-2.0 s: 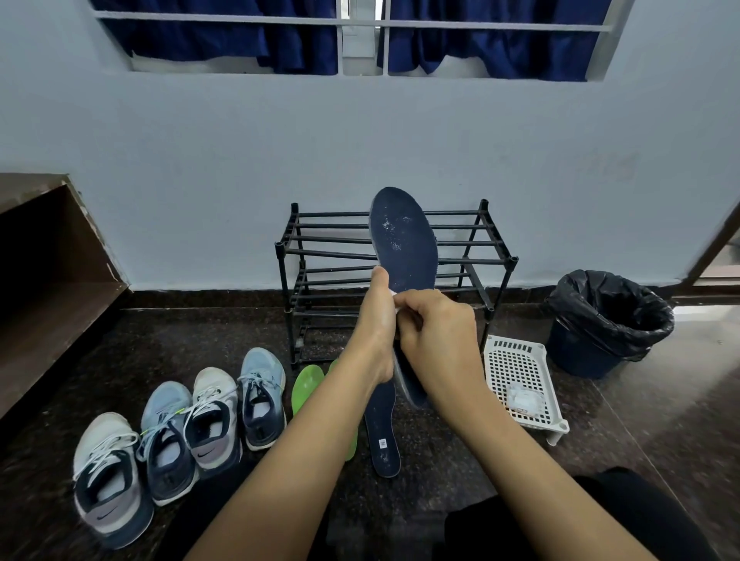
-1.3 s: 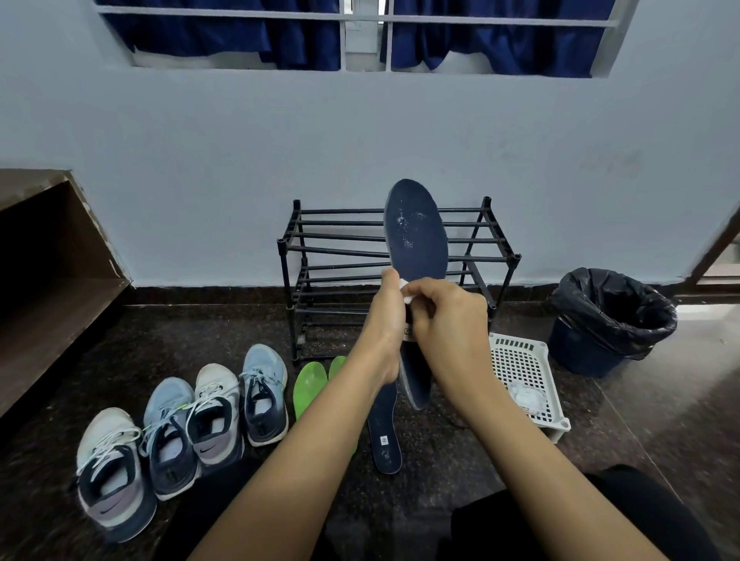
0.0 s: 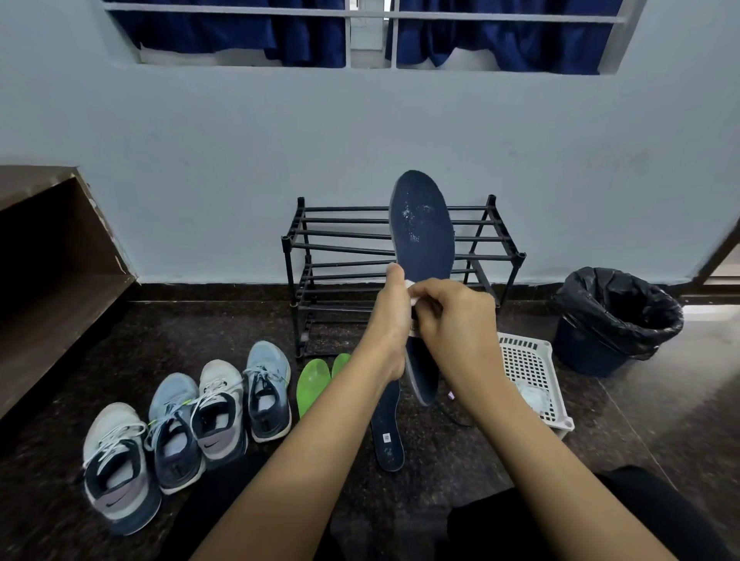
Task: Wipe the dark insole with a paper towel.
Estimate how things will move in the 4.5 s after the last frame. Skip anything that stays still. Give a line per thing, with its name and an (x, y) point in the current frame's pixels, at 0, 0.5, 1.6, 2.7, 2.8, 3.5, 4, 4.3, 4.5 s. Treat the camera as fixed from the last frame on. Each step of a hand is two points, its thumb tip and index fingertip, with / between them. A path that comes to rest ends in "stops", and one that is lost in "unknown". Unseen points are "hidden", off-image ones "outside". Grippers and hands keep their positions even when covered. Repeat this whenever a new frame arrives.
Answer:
dark navy insole: (422, 275) (421, 273) (416, 290) (422, 278) (419, 299) (422, 302) (421, 299) (436, 298) (424, 292)
folded white paper towel: (410, 290) (413, 288) (424, 291) (413, 291) (420, 282) (419, 276) (419, 276) (447, 260) (481, 256)
left hand: (401, 272)/(443, 291) (400, 269)/(439, 286) (396, 266)/(437, 284) (401, 271)/(443, 291) (406, 271)/(446, 291) (416, 269)/(455, 293) (409, 270)/(451, 294) (427, 271)/(459, 297) (411, 253)/(444, 274)
right hand: (424, 299)/(402, 290) (429, 293)/(409, 290) (443, 296)/(421, 293) (428, 300)/(405, 295) (430, 284)/(414, 284) (431, 283)/(414, 275) (428, 284)/(414, 276) (448, 257)/(442, 260) (483, 247)/(483, 247)

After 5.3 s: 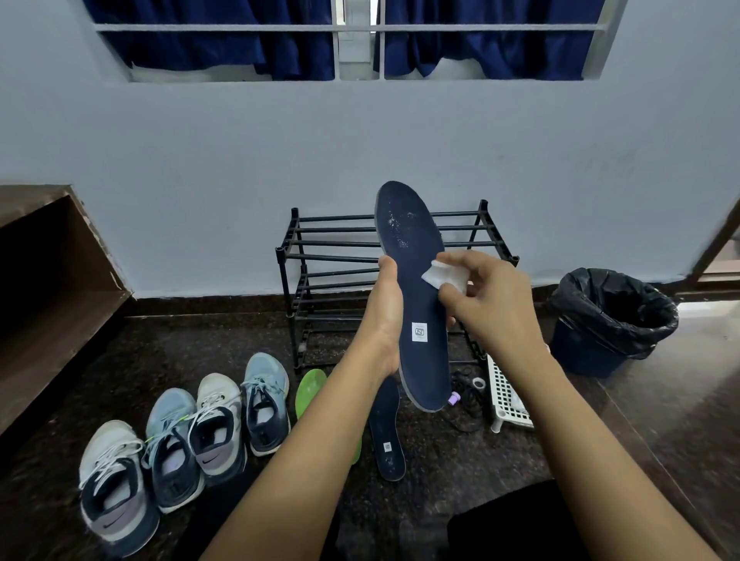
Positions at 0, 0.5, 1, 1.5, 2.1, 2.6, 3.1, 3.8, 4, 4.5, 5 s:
dark navy insole: (420, 297) (421, 300) (426, 304) (421, 306) (419, 316) (415, 317) (413, 323) (422, 325) (417, 325) (418, 333) (422, 337)
folded white paper towel: (445, 276) (424, 277) (428, 274) (420, 282) (411, 294) (408, 302) (405, 296) (413, 287) (405, 289) (408, 292) (412, 293)
left hand: (391, 254)/(446, 276) (393, 261)/(447, 281) (400, 267)/(438, 282) (395, 267)/(437, 284) (396, 268)/(443, 288) (400, 272)/(441, 298) (397, 277)/(438, 302) (399, 280)/(445, 306) (393, 278)/(439, 298) (414, 295)/(439, 313) (419, 298)/(441, 317)
right hand: (448, 288)/(438, 257) (434, 278)/(428, 267) (437, 274)/(433, 274) (434, 283)/(426, 283) (428, 300)/(407, 297) (423, 303)/(405, 302) (420, 298)/(401, 294) (428, 284)/(412, 284) (421, 290)/(407, 285) (424, 290)/(408, 290) (432, 292)/(415, 294)

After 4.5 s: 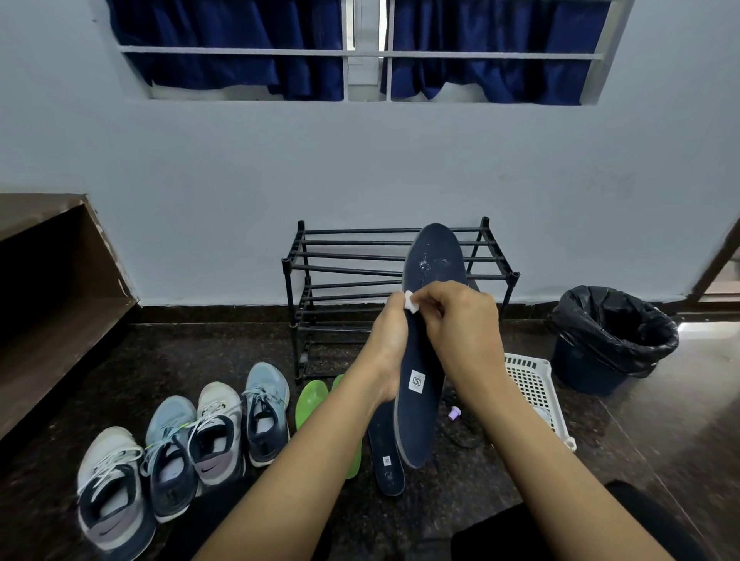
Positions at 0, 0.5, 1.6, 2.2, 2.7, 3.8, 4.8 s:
dark navy insole: (420, 342) (424, 346) (423, 352) (424, 357) (419, 358) (416, 358) (413, 362)
left hand: (416, 306)/(440, 323) (421, 308)/(442, 327) (411, 303)/(437, 320) (400, 288)/(443, 310) (396, 289)/(432, 308) (391, 287)/(431, 307) (390, 295)/(423, 312)
right hand: (426, 301)/(411, 300) (434, 303)/(417, 304) (423, 301)/(410, 303) (418, 312)/(406, 312) (417, 313)/(404, 313) (416, 320)/(397, 316) (410, 312)/(395, 311)

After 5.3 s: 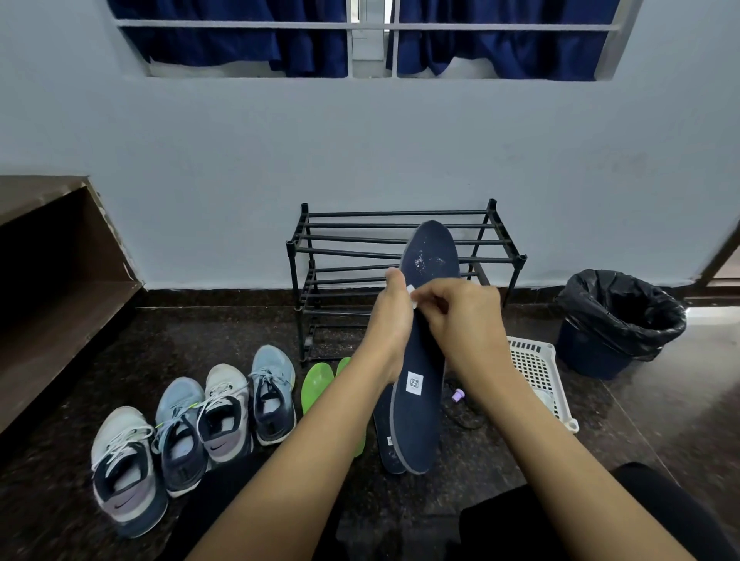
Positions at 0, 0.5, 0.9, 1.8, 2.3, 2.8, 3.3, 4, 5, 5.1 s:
dark navy insole: (423, 342) (424, 340) (432, 335) (428, 340) (437, 342) (438, 342) (442, 341) (430, 333) (423, 337) (422, 337)
folded white paper towel: (412, 295) (413, 295) (429, 279) (428, 290) (436, 281) (435, 280) (437, 277) (422, 277) (432, 285) (428, 295)
left hand: (395, 270)/(427, 289) (393, 266)/(431, 287) (404, 261)/(443, 285) (419, 268)/(441, 291) (419, 267)/(456, 292) (419, 266)/(460, 289) (424, 263)/(467, 288) (400, 251)/(449, 275) (404, 251)/(449, 286) (405, 256)/(436, 287)
right hand: (425, 298)/(410, 298) (427, 295)/(412, 295) (444, 278)/(430, 281) (440, 287)/(428, 292) (455, 280)/(437, 279) (449, 279)/(433, 281) (447, 274)/(438, 276) (437, 274)/(423, 277) (448, 281)/(434, 289) (445, 290)/(430, 297)

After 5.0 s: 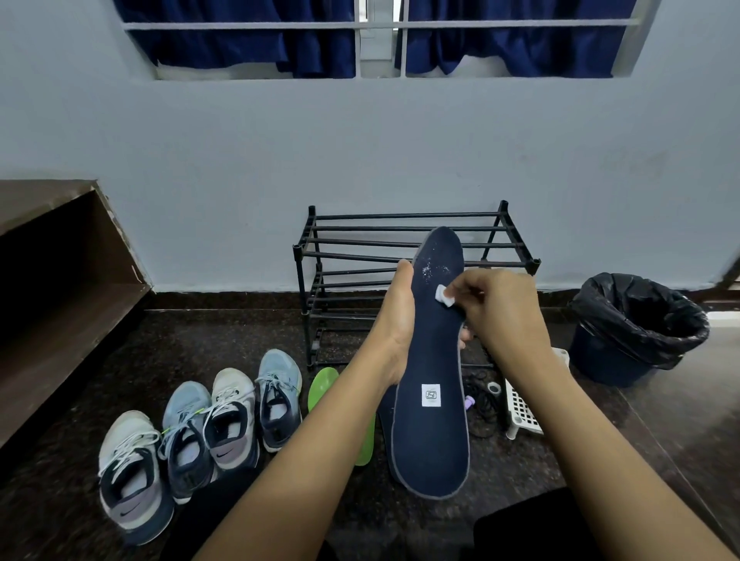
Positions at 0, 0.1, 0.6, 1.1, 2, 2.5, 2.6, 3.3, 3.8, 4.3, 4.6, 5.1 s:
dark navy insole: (435, 350) (434, 351) (444, 365) (440, 372) (455, 365) (451, 376) (444, 371) (447, 372) (450, 375) (450, 377) (459, 382) (455, 377)
folded white paper towel: (444, 295) (440, 305) (436, 313) (428, 316) (437, 296) (438, 299) (429, 310) (431, 308) (433, 309) (433, 310) (443, 299) (440, 300)
left hand: (415, 259)/(462, 298) (415, 265)/(449, 299) (423, 276)/(471, 308) (418, 280)/(458, 308) (431, 280)/(477, 307) (424, 286)/(471, 316) (418, 285)/(461, 315) (418, 282)/(467, 311) (419, 282)/(467, 313) (422, 288)/(470, 315) stops
right hand: (461, 290)/(446, 299) (457, 300)/(442, 308) (450, 311)/(436, 312) (437, 318)/(427, 314) (448, 305)/(437, 300) (444, 304)/(435, 300) (436, 317)/(427, 312) (439, 311)/(430, 308) (439, 316)/(430, 311) (441, 319)/(432, 314) (453, 303)/(443, 300) (447, 302)/(440, 301)

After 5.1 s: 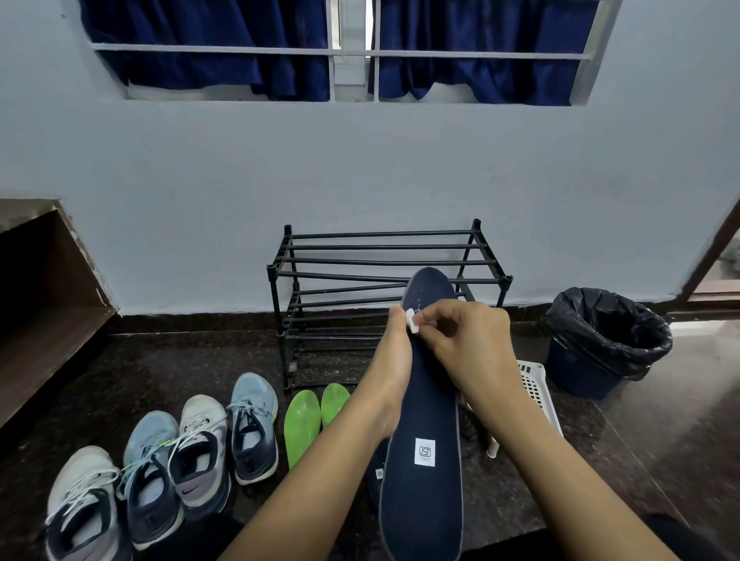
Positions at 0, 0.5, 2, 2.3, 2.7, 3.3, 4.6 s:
right hand: (418, 322)/(412, 321) (418, 327)/(411, 324) (434, 327)/(425, 327) (424, 338)/(412, 334) (434, 321)/(425, 320) (422, 337)/(409, 332) (431, 325)/(413, 326)

